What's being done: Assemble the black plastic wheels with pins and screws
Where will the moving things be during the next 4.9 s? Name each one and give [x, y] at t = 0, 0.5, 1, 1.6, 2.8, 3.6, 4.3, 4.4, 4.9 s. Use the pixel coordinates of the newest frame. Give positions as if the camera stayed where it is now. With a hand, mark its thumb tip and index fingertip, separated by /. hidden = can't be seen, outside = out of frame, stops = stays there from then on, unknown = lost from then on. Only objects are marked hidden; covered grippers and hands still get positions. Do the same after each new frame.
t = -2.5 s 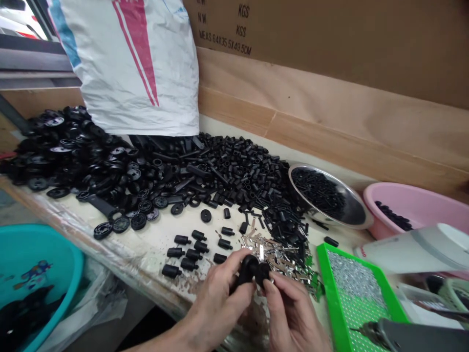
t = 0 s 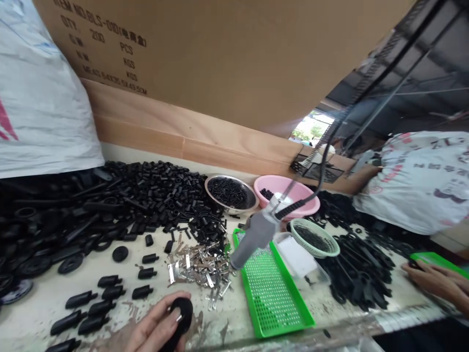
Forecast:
black plastic handle with ring end: hidden hidden [177, 343] [229, 316] [231, 314] [229, 314] [229, 310] [228, 311] [231, 316]
black wheel with stem and metal pin: hidden hidden [191, 314] [238, 314] [239, 312] [239, 313] [238, 310] stops
grey electric screwdriver: [256, 236] [256, 236] [256, 236] [307, 261] [305, 264] [288, 262] [301, 254] [307, 252] [306, 259]

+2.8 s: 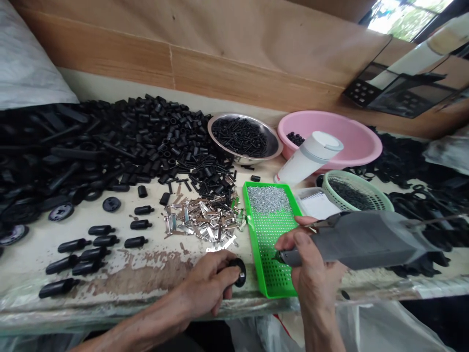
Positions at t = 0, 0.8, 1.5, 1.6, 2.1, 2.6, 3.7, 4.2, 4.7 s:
grey electric screwdriver: [352, 242] [331, 251] [368, 239] [375, 233] [356, 234] [352, 239] [364, 284] [347, 279] [333, 272]
right hand: [297, 230]/[303, 220] [267, 240]/[268, 222] [294, 226]/[292, 214] [306, 221]/[308, 212] [298, 223]/[300, 211] [295, 227]/[299, 217] [286, 258]/[283, 238] [283, 259]/[282, 238] [271, 253]/[273, 238]

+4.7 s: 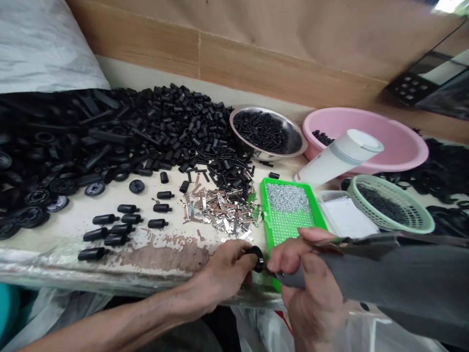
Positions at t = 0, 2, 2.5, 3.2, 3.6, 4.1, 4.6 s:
grey electric screwdriver: [381, 274] [284, 190] stops
black plastic wheel disc: hidden hidden [75, 235] [145, 240] [171, 242] [168, 252] [167, 243]
flat metal pin: hidden hidden hidden [215, 235] [175, 253] hidden hidden
left hand: [259, 254]/[260, 268] [31, 222]/[32, 212] [58, 238]/[89, 227] [141, 239]/[155, 238] [165, 244]/[183, 231] [162, 256]/[181, 233] [151, 242]/[169, 230]

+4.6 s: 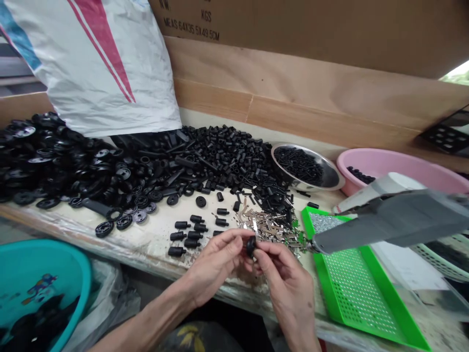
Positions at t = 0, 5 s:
black plastic wheel disc: [251, 246] [245, 231]
left hand: [246, 242]/[253, 236] [208, 218]/[211, 213]
right hand: [258, 251]/[256, 247] [250, 233]/[253, 228]

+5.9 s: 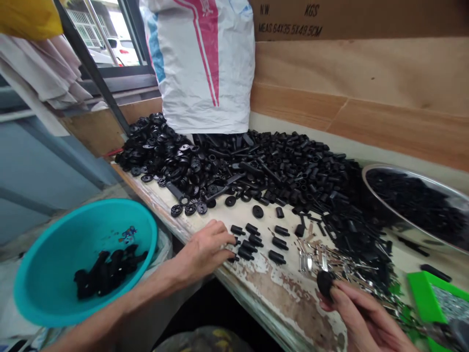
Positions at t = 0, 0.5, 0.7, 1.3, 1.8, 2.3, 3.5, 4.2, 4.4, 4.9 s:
black plastic wheel disc: [325, 286] [305, 284] [300, 282] [326, 292] [304, 274] [299, 282] [324, 301] [337, 310] [336, 309] [333, 316]
flat metal pin: [310, 277] [292, 280] [285, 281] [308, 289] [292, 273] hidden [333, 298] [348, 308] [348, 308] [341, 306]
black plastic cylinder stem: [230, 257] [229, 260] [245, 253] [281, 274] [277, 271] [281, 287] [298, 307] [311, 312] [313, 314] [316, 316]
left hand: [231, 246]/[235, 245] [227, 259]/[237, 259] [242, 257]/[252, 254] [292, 290]/[286, 269] [283, 282]/[285, 270] [284, 281]/[295, 290] [312, 303]/[315, 307] [327, 311]/[327, 311] [328, 310]/[327, 311] [322, 312]/[320, 304]
right hand: [331, 291]/[336, 284] [316, 291]/[317, 283] [309, 289]/[308, 279] [341, 301]/[339, 294] [315, 279]/[313, 274] [310, 286]/[307, 279] [334, 300]/[331, 294] [341, 328]/[337, 293] [339, 322]/[335, 291] [336, 328]/[331, 303]

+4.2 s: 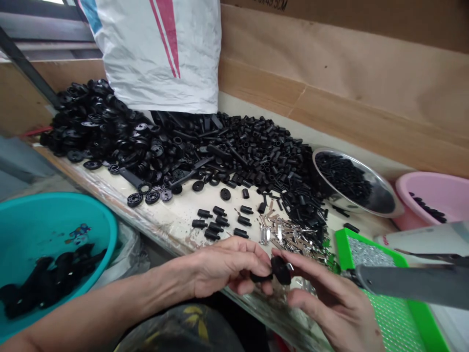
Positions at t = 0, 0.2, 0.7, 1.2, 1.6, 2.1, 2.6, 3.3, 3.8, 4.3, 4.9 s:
black plastic wheel disc: [281, 270] [280, 269] [277, 275] [272, 271] [267, 260] [274, 262] [271, 264] [276, 264] stops
flat metal pin: [289, 266] [289, 266] [285, 266] [281, 265] [278, 265] hidden hidden hidden hidden hidden hidden
black plastic cylinder stem: [261, 276] [262, 277] [264, 278] [262, 268] [255, 258] [263, 259] [259, 260] [263, 257] stops
left hand: [273, 272]/[274, 272] [273, 271]/[274, 272] [268, 274]/[269, 268] [268, 275]/[263, 265] [257, 272]/[272, 265] [260, 263]/[277, 260] [258, 267]/[271, 269] [259, 266]/[274, 260] [262, 264]/[275, 260] [260, 268]/[270, 267] [262, 267]/[275, 271]
right hand: [284, 283]/[282, 256] [283, 279]/[281, 255] [279, 284]/[277, 265] [274, 281]/[269, 261] [269, 270]/[266, 247] [274, 271]/[274, 249] [271, 275]/[272, 253] [274, 273]/[274, 252] [275, 271]/[274, 250] [273, 272]/[272, 251] [275, 273]/[275, 252]

